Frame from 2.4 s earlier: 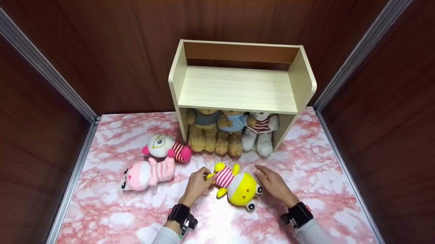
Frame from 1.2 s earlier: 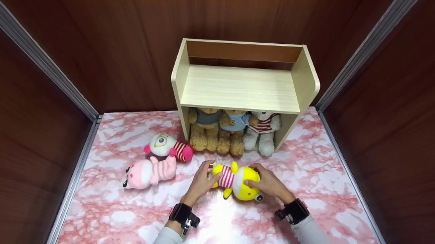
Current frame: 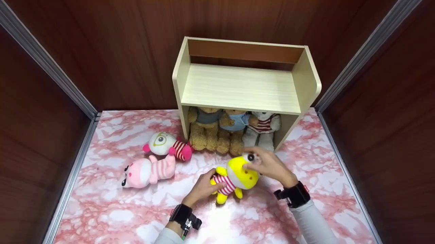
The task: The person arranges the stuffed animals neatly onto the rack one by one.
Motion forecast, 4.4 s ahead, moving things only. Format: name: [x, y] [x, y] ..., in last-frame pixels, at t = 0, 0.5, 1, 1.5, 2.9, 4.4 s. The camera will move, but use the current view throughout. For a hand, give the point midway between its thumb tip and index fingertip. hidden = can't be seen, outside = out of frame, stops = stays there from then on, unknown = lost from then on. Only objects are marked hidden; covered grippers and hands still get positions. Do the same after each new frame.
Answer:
yellow frog plush: [235, 178] [230, 163] [232, 158] [232, 157] [281, 98] [281, 65]
left hand: [228, 176] [226, 166] [230, 164] [231, 164] [216, 165] [207, 169]
right hand: [247, 156] [264, 145] [252, 157] [243, 162] [288, 106] [290, 72]

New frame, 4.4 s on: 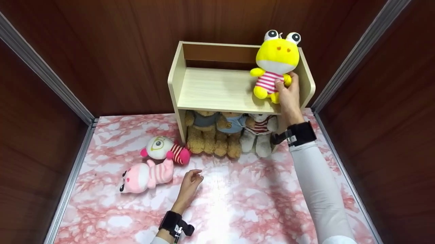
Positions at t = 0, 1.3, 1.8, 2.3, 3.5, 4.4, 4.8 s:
left hand: [205, 172] [203, 173] [200, 172] [189, 161] [150, 141] stops
right hand: [284, 73] [293, 74] [295, 93] [301, 117] [295, 145] stops

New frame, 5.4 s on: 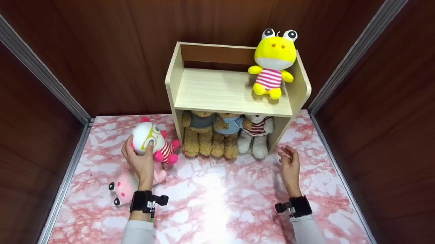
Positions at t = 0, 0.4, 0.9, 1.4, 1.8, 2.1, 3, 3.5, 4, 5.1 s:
white and pink panda plush with glasses: [155, 142] [166, 143] [185, 150] [203, 156] [211, 159] [216, 160] [226, 154] [235, 141] [240, 121] [231, 67]
left hand: [146, 137] [151, 138] [168, 141] [191, 144] [200, 145] [205, 145] [208, 149] [211, 160] [210, 168] [210, 175]
right hand: [288, 148] [283, 148] [270, 149] [250, 151] [235, 156] [226, 162] [233, 160] [242, 148] [247, 127] [237, 76]

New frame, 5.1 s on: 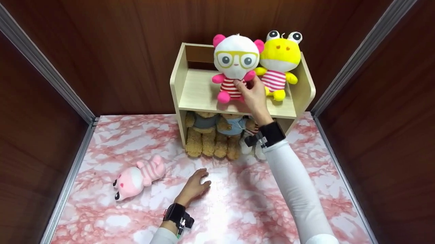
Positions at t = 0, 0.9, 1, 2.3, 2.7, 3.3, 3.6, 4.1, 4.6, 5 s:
pink frog plush: [139, 178] [139, 178] [139, 178] [139, 178] [139, 178] [139, 178] [138, 178] [158, 165] [192, 165] [200, 166]
left hand: [213, 176] [213, 175] [212, 175] [192, 165] [161, 157] [157, 170] [152, 169] [171, 164] [202, 166] [211, 167]
right hand: [242, 77] [247, 72] [247, 73] [270, 126] [273, 131] [273, 135] [271, 137] [265, 143] [241, 148] [226, 157]

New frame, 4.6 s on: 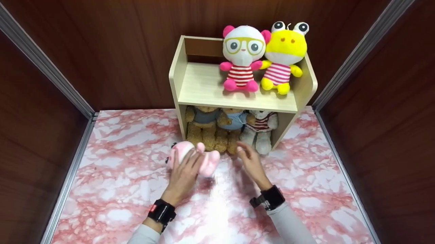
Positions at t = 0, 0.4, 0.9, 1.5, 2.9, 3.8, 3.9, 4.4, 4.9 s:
pink frog plush: [192, 159] [201, 161] [205, 159] [214, 150] [216, 155] [219, 152] [218, 151] [211, 130] [210, 99]
left hand: [203, 161] [212, 161] [209, 160] [192, 155] [215, 157] [215, 160] [214, 158] [207, 137] [205, 111]
right hand: [242, 143] [227, 152] [224, 157] [237, 153] [229, 157] [227, 155] [228, 155] [232, 158] [230, 161]

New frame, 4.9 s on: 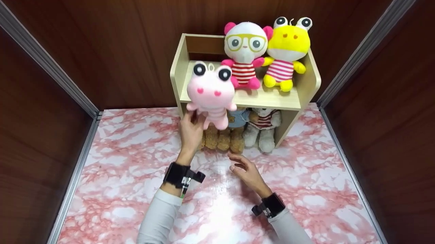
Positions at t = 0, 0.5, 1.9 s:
pink frog plush: [211, 97] [206, 71] [201, 55]
left hand: [207, 109] [201, 83] [199, 68]
right hand: [233, 160] [234, 161] [229, 168]

